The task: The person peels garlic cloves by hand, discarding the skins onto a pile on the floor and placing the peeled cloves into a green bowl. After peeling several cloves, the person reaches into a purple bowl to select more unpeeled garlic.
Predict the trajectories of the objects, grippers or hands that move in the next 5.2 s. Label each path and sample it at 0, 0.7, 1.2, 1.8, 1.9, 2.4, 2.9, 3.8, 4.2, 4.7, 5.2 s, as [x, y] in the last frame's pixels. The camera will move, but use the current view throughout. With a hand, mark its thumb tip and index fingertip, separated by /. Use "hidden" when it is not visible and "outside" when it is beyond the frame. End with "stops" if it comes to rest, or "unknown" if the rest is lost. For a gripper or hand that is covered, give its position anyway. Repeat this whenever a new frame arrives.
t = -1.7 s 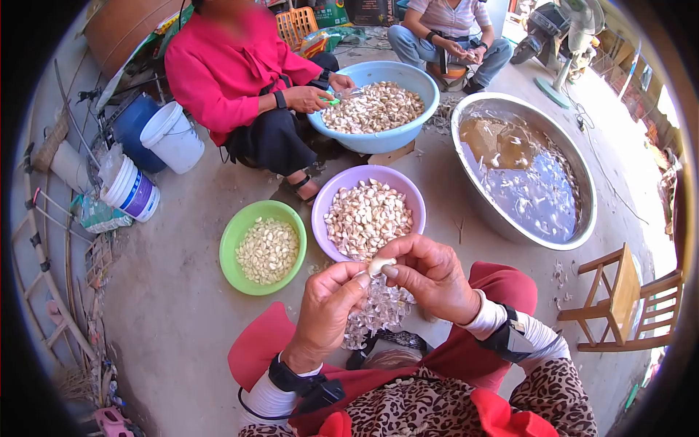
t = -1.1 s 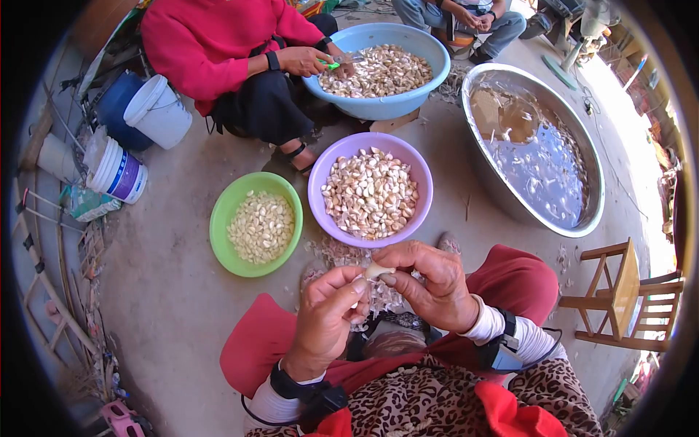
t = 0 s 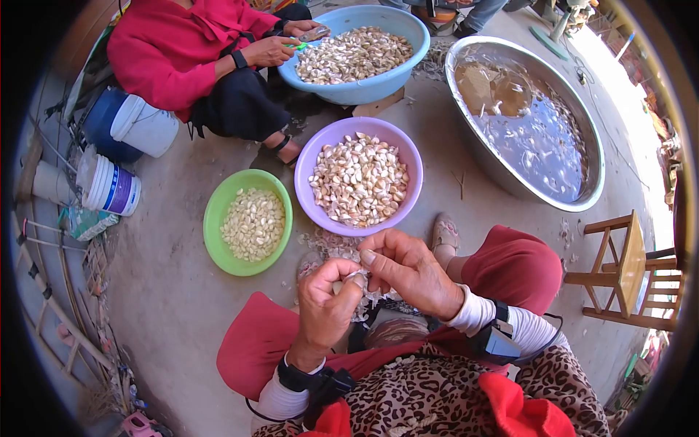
garlic clove: [357, 262] [366, 265] [364, 262] [366, 260] [363, 266] [361, 268] [357, 270] [336, 280] [334, 281] [313, 268] [316, 265]
peeled garlic clove: hidden hidden hidden hidden [326, 298] [338, 299] [309, 289] [336, 293] [334, 292] [312, 278] [314, 274]
left hand: [359, 276]/[361, 277] [333, 270]/[337, 270] [324, 268]/[329, 268] [351, 286]/[348, 272] [353, 287]/[350, 273] [354, 282]/[352, 283] [324, 271]/[322, 272] [327, 263]/[343, 273] [329, 264]/[338, 272] [305, 249]/[317, 256] [309, 250]/[319, 257]
right hand: [368, 257]/[364, 257] [377, 244]/[357, 261] [366, 267]/[350, 260] [376, 253]/[367, 250] [372, 259]/[364, 256] [362, 262]/[361, 263] [363, 267]/[352, 264] [354, 283]/[345, 274] [371, 197]/[368, 195] [365, 191]/[357, 178] [358, 195]/[352, 191]

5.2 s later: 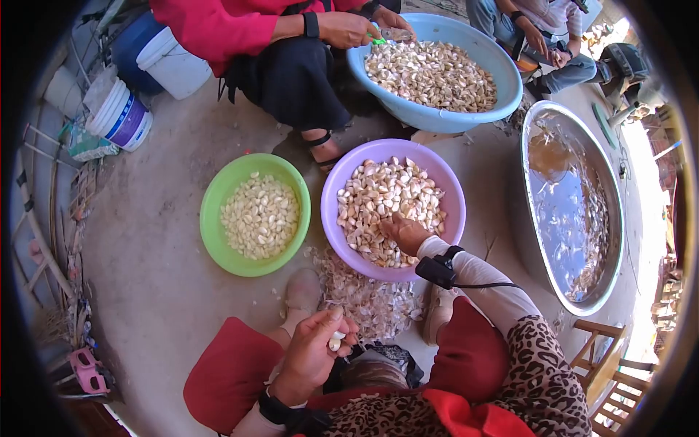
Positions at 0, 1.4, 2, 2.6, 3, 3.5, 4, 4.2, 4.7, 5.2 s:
peeled garlic clove: [333, 344] [348, 400] [363, 401] [366, 397] [373, 401] [375, 393] [373, 397] [374, 392] stops
garlic clove: hidden [400, 393] [411, 399] [418, 389] [443, 376] [434, 383] [430, 388] [428, 385] [429, 382] [445, 368]
left hand: [334, 314]/[344, 327] [387, 405]/[393, 393] [399, 411]/[407, 403] [404, 401]/[407, 397] [412, 405]/[414, 401] [419, 390]/[423, 377] [419, 393]/[424, 385] [416, 386]/[421, 379] [418, 382]/[420, 376] [411, 382]/[409, 383]
right hand: [390, 235]/[385, 227] [405, 404]/[403, 390] [418, 404]/[417, 399] [423, 399]/[420, 383] [449, 385]/[439, 365] [441, 392]/[432, 374] [436, 395]/[427, 380] [434, 393]/[427, 380] [433, 391]/[428, 378] [454, 376]/[449, 355]

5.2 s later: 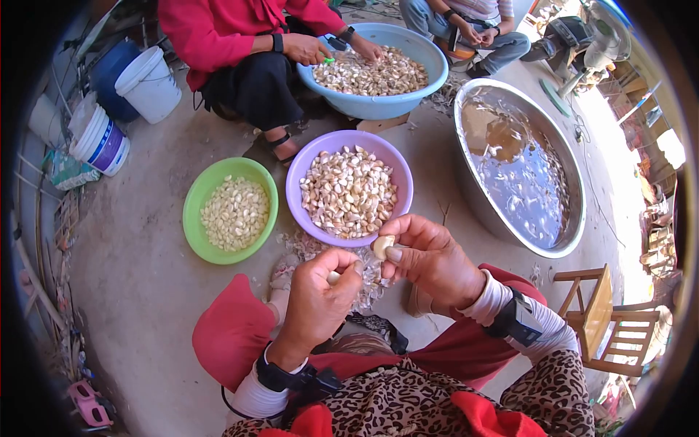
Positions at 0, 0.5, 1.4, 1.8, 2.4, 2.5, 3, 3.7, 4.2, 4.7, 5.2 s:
peeled garlic clove: [333, 277] [337, 277] [349, 284] [318, 267] [342, 275] [342, 275] [341, 271] [338, 271] [346, 276] [354, 283] [351, 272]
garlic clove: [383, 246] [378, 250] [384, 253] [376, 256] [373, 261] [373, 261] [372, 268] [367, 260] [369, 262] [372, 267] [372, 261]
left hand: [359, 267]/[360, 270] [367, 263]/[373, 265] [373, 278]/[371, 276] [349, 253]/[351, 246] [374, 268]/[371, 263] [374, 267]/[373, 263] [373, 257]/[365, 261] [361, 251]/[359, 254] [360, 245]/[363, 255] [362, 249]/[372, 262] [381, 261]/[381, 257]
right hand: [393, 251]/[383, 235] [388, 257]/[379, 244] [396, 241]/[379, 244] [389, 258]/[372, 245] [382, 267]/[367, 253] [383, 268]/[368, 253] [377, 280]/[368, 258] [379, 271]/[378, 278] [383, 268]/[386, 270] [389, 277]/[386, 279] [390, 275]/[390, 276]

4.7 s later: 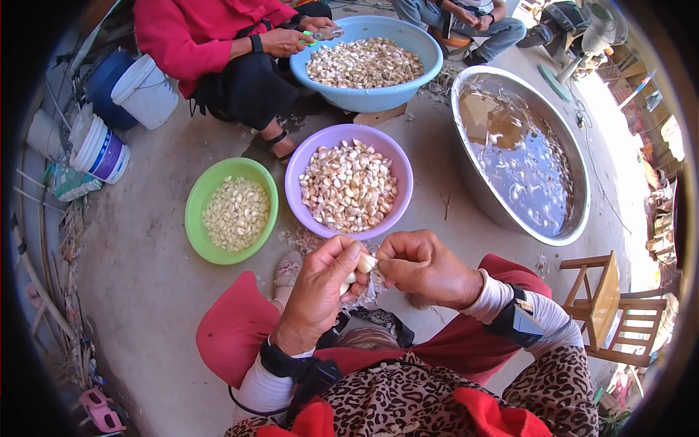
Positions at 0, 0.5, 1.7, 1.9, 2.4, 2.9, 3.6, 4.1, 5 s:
peeled garlic clove: [348, 279] [343, 268] [305, 261] [262, 234] hidden hidden hidden hidden hidden
garlic clove: [366, 262] [365, 256] [308, 245] [261, 222] hidden hidden hidden hidden hidden
left hand: [354, 244]/[365, 257] [373, 255]/[375, 251] [293, 233]/[312, 234] [251, 218]/[261, 212] [300, 213]/[306, 212] [313, 206]/[310, 202] [365, 265]/[357, 241] [356, 263]/[357, 254] [331, 217]/[321, 202]
right hand: [383, 272]/[381, 274] [384, 270]/[385, 271] [378, 286]/[385, 278] [382, 281]/[373, 274] [377, 275]/[369, 271] [380, 253]/[373, 248] [370, 201]/[378, 185] [362, 201]/[367, 197] [351, 190]/[344, 185]

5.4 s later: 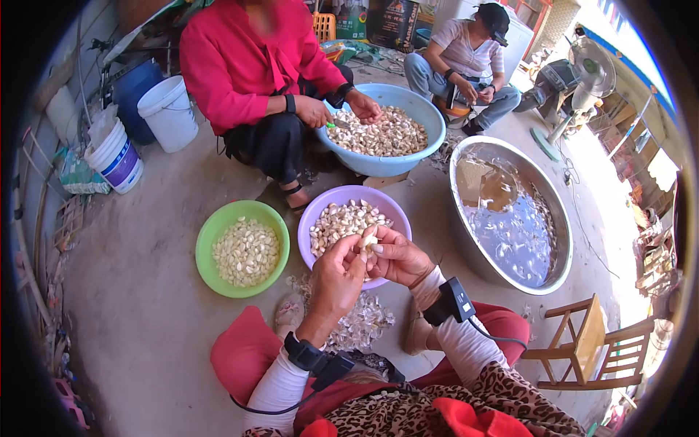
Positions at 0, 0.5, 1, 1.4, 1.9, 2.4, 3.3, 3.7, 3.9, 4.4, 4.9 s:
garlic clove: [369, 243] [390, 255] [387, 238] [385, 256] [397, 261] [395, 269] [396, 266] [400, 268] [406, 264] [395, 267] [392, 270]
handful of unpeeled garlic cloves: [371, 259] [389, 274] [397, 258] [404, 274] [416, 275] [414, 281] [412, 265] hidden hidden hidden [413, 272]
left hand: [366, 253]/[363, 240] [382, 256]/[379, 244] [386, 244]/[383, 241] [383, 262]/[383, 253] [390, 271]/[391, 265] [387, 276]/[389, 275] [393, 271]/[393, 275] [393, 282]/[395, 285] [391, 281]/[392, 285] [388, 277]/[387, 275] [384, 279]/[384, 278]
right hand: [378, 245]/[368, 235] [394, 250]/[380, 246] [405, 238]/[395, 241] [401, 251]/[394, 254] [409, 252]/[404, 256] [405, 257]/[401, 263] [403, 268]/[392, 263] [411, 262]/[402, 277] [415, 259]/[407, 275] [405, 270]/[396, 273] [400, 275]/[393, 271]

